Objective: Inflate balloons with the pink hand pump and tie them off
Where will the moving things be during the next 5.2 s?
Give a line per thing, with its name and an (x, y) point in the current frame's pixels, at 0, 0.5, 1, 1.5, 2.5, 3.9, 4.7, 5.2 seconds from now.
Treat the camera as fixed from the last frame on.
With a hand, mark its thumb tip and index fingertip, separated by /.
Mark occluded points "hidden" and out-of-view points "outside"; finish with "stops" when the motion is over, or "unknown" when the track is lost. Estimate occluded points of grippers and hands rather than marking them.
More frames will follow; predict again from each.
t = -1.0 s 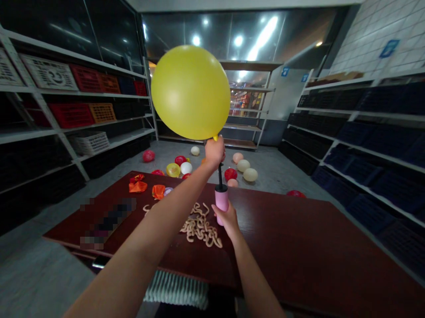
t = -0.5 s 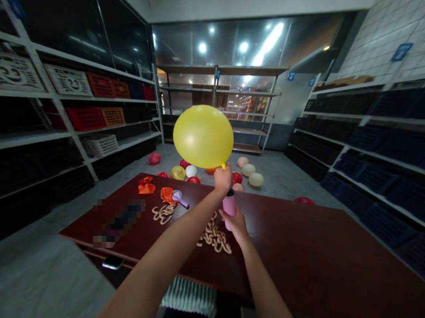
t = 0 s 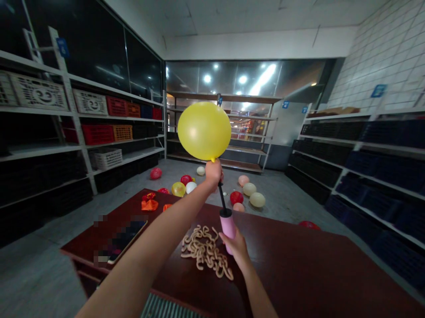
yellow balloon: hidden (202, 147) (209, 158) (142, 170) (170, 193) (190, 173) (145, 172) (190, 170)
right hand: (220, 232)/(225, 225) (222, 230)/(227, 223) (220, 232)/(224, 227) (223, 236)/(227, 232) (224, 237)/(229, 231) (233, 234)/(236, 230) (228, 235)/(231, 231) (232, 233)/(236, 230)

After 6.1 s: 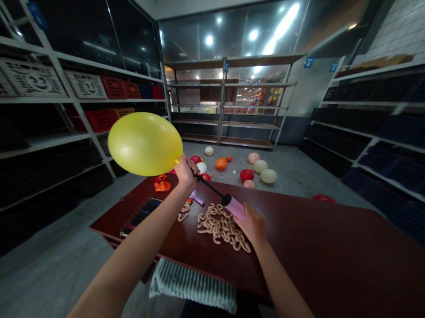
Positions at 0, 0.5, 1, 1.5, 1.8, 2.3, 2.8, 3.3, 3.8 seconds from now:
yellow balloon: (145, 144) (193, 145) (180, 151) (120, 142) (152, 136) (206, 135) (140, 165) (151, 137) (192, 152)
pink hand pump: (234, 208) (250, 203) (235, 206) (231, 212) (242, 209) (249, 205) (232, 212) (236, 211) (245, 208)
left hand: (187, 155)/(187, 166) (237, 162)/(238, 178) (212, 171)/(212, 182) (177, 158)/(178, 173) (203, 154)/(207, 171) (237, 166)/(237, 180) (191, 172)/(190, 180) (189, 161)/(189, 171) (228, 169)/(230, 182)
right hand: (239, 213)/(242, 209) (246, 209)/(250, 206) (239, 213)/(242, 212) (234, 215)/(237, 211) (241, 214)/(245, 209) (243, 210)/(248, 208) (238, 216)/(240, 211) (238, 216)/(242, 209) (242, 213)/(248, 197)

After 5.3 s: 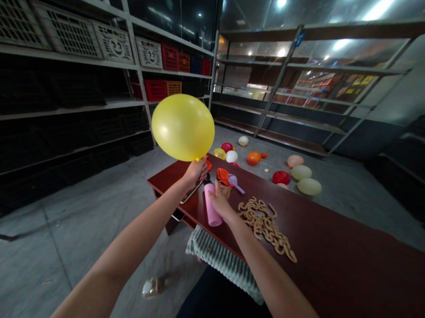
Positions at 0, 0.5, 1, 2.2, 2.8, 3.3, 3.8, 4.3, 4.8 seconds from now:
yellow balloon: (183, 127) (261, 140) (315, 174) (344, 179) (344, 184) (336, 181) (329, 180) (319, 176) (316, 175)
tan piece of string: hidden hidden hidden hidden (294, 201) (305, 192) (314, 196) (317, 202) (322, 199)
left hand: (208, 154)/(201, 167) (236, 167)/(236, 171) (281, 210)/(276, 212) (290, 204)/(274, 201) (293, 187)/(286, 190) (311, 187)/(304, 185) (313, 196)/(316, 196) (317, 209)/(329, 209) (322, 205)/(332, 206)
right hand: (209, 191)/(214, 181) (247, 192)/(238, 176) (296, 215)/(286, 209) (310, 201)/(301, 197) (311, 202)/(303, 200) (309, 202)/(301, 200) (311, 203)/(300, 200) (311, 207)/(300, 201) (338, 206)/(310, 199)

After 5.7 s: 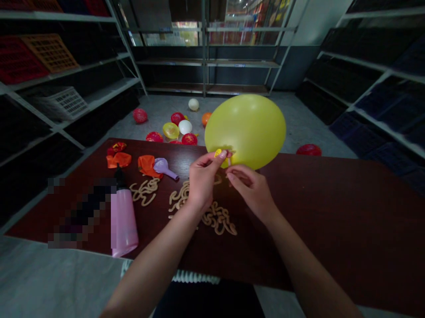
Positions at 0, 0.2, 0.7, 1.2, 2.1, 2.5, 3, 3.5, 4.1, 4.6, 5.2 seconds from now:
yellow balloon: (245, 132) (248, 131) (247, 130) (275, 98) (239, 120) (238, 128) (239, 127) (245, 128) (253, 132) (245, 132) (245, 130)
tan piece of string: (228, 165) (231, 166) (235, 169) (242, 170) (244, 168) (241, 168) (237, 167) (247, 172) (247, 172) (234, 170) (249, 170)
left hand: (227, 152)/(228, 154) (232, 156)/(232, 159) (225, 151)/(226, 156) (226, 151)/(222, 161) (237, 170)/(243, 163) (235, 164)/(231, 166) (233, 160)/(228, 161) (246, 180)/(245, 177) (246, 171)/(244, 169) (233, 161)/(221, 160) (240, 170)/(248, 166)
right hand: (228, 175)/(225, 173) (223, 179)/(225, 172) (238, 170)/(237, 172) (248, 166)/(252, 175) (246, 164)/(250, 175) (244, 164)/(242, 167) (245, 168)/(239, 165) (244, 166)/(241, 169) (239, 174)/(243, 182) (236, 170)/(234, 176) (244, 166)/(242, 172)

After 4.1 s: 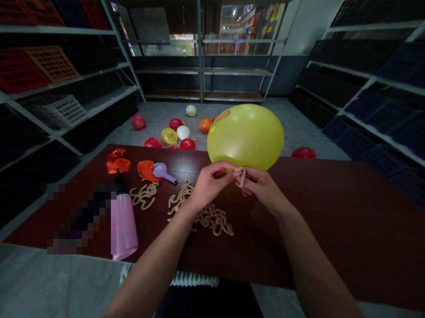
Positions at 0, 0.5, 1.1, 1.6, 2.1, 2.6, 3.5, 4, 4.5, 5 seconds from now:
yellow balloon: (246, 138) (238, 138) (238, 136) (235, 135) (236, 135) (244, 137) (253, 135) (249, 139) (234, 140) (233, 138)
tan piece of string: (241, 175) (229, 173) (243, 173) (241, 171) (236, 168) (238, 168) (218, 168) (225, 167) (218, 167) (216, 167)
left hand: (240, 174)/(239, 172) (228, 165)/(217, 164) (235, 173)/(242, 169) (235, 174)/(242, 167) (233, 169)/(232, 170) (234, 168)/(232, 164) (207, 150)/(211, 157) (225, 158)/(221, 157) (199, 150)/(204, 163) (198, 154)/(198, 163)
right hand: (234, 177)/(238, 184) (231, 173)/(229, 179) (238, 169)/(236, 175) (237, 168)/(236, 173) (238, 169)/(234, 172) (237, 168)/(234, 172) (227, 178)/(225, 184) (233, 173)/(230, 177) (233, 173)/(233, 184) (232, 173)/(232, 185)

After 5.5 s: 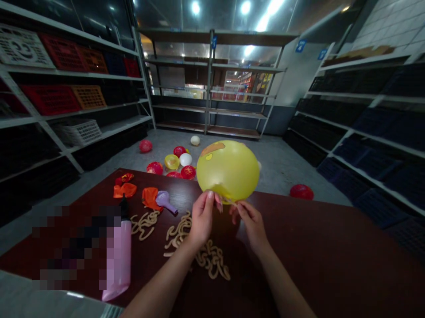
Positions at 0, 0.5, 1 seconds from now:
yellow balloon: (228, 171) (241, 154) (236, 128)
tan piece of string: (226, 201) (247, 190) hidden
left hand: (212, 192)/(219, 205) (251, 198)/(255, 196) (226, 176)/(227, 169)
right hand: (236, 204)/(233, 210) (246, 199)/(243, 196) (235, 206)/(230, 209)

